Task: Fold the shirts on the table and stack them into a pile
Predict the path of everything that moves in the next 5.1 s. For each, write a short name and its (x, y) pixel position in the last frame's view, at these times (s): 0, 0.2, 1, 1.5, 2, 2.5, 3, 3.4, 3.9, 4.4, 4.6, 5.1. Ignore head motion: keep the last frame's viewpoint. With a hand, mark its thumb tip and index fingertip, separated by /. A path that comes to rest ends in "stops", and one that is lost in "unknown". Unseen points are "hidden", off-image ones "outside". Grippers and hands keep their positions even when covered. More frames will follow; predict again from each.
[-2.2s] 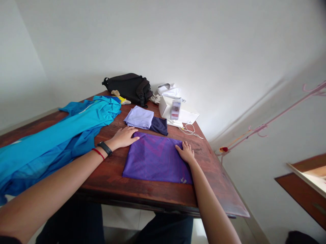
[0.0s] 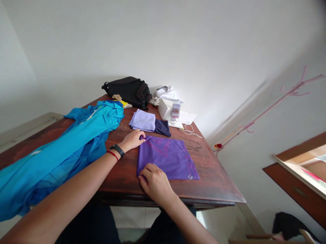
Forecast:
purple shirt: (166, 157) (166, 157) (173, 156) (169, 158) (170, 158) (175, 154) (174, 154) (174, 153) (175, 158) (182, 172) (176, 168) (175, 167)
left hand: (144, 140)/(144, 138) (144, 140)/(144, 138) (159, 149)/(160, 150) (157, 147)/(158, 148) (160, 145)/(159, 149) (152, 154)/(154, 153) (155, 151)/(155, 153) (145, 152)/(152, 148) (149, 145)/(151, 147) (175, 144)/(174, 147) (173, 142)/(169, 146) (172, 141)/(168, 144)
right hand: (141, 177)/(139, 178) (144, 175)/(141, 177) (170, 154)/(169, 154) (136, 184)/(136, 176) (143, 174)/(141, 176) (162, 155)/(160, 157) (157, 158)/(159, 154) (162, 156)/(164, 158) (183, 179)/(180, 174) (215, 177)/(211, 177) (203, 167)/(202, 168) (202, 168)/(199, 169)

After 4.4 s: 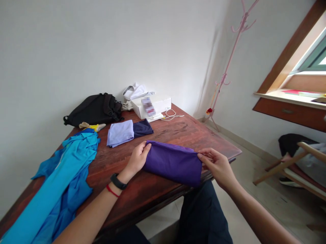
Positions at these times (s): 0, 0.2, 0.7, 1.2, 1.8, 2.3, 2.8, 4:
purple shirt: (173, 163) (171, 160) (171, 159) (172, 161) (171, 161) (170, 162) (163, 155) (138, 138)
left hand: (151, 144)/(153, 146) (154, 140)/(152, 146) (155, 139)/(153, 143) (158, 142)/(154, 139) (158, 147)/(154, 146) (161, 145)/(159, 136) (145, 136)/(151, 142) (128, 128)/(129, 125)
right hand: (197, 155)/(197, 154) (189, 148)/(190, 148) (191, 148)/(190, 149) (187, 152)/(188, 149) (183, 153)/(189, 150) (162, 152)/(157, 144) (155, 138)/(156, 139) (143, 122)/(143, 123)

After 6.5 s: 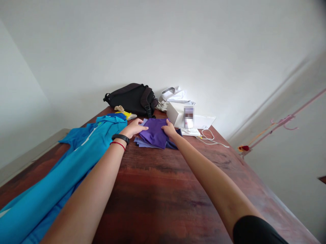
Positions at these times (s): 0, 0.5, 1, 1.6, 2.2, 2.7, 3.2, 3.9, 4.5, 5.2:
purple shirt: (155, 132) (154, 127) (152, 126) (153, 133) (154, 131) (154, 133) (154, 135) stops
left hand: (151, 128)/(146, 123) (149, 122)/(153, 120) (146, 121)/(146, 116) (150, 130)/(146, 120) (150, 129)/(148, 121) (152, 132)/(148, 123) (152, 132)/(148, 123) (158, 133)/(159, 129) (157, 133)/(157, 127) (185, 150)/(183, 143)
right hand: (161, 128)/(165, 119) (160, 117)/(163, 107) (160, 118)/(162, 108) (159, 126)/(163, 121) (160, 128)/(164, 121) (159, 133)/(164, 123) (162, 136)/(161, 130) (159, 144)/(159, 133) (165, 174)/(162, 156) (186, 150)/(181, 158)

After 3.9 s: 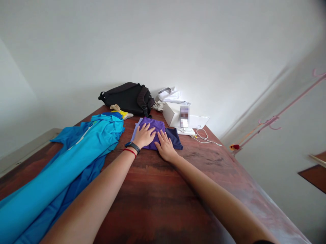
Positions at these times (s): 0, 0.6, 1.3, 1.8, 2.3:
left hand: (155, 132)/(156, 128) (154, 132)/(154, 127) (181, 147)/(179, 141) (184, 155)/(185, 153) (192, 166)/(202, 185)
right hand: (155, 143)/(156, 132) (162, 171)/(159, 154) (182, 148)/(177, 155) (180, 161)/(186, 174) (177, 198)/(185, 207)

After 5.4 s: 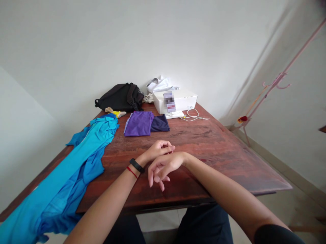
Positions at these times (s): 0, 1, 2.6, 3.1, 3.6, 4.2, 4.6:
turquoise shirt with white print: (70, 165) (70, 165) (51, 180) (51, 181) (54, 181) (57, 180) (61, 177)
left hand: (175, 147)/(173, 150) (123, 130)/(114, 126) (107, 131)/(101, 133) (106, 130)/(102, 133) unknown
right hand: (154, 186)/(151, 185) (159, 135)/(158, 137) (159, 137)/(158, 139) stops

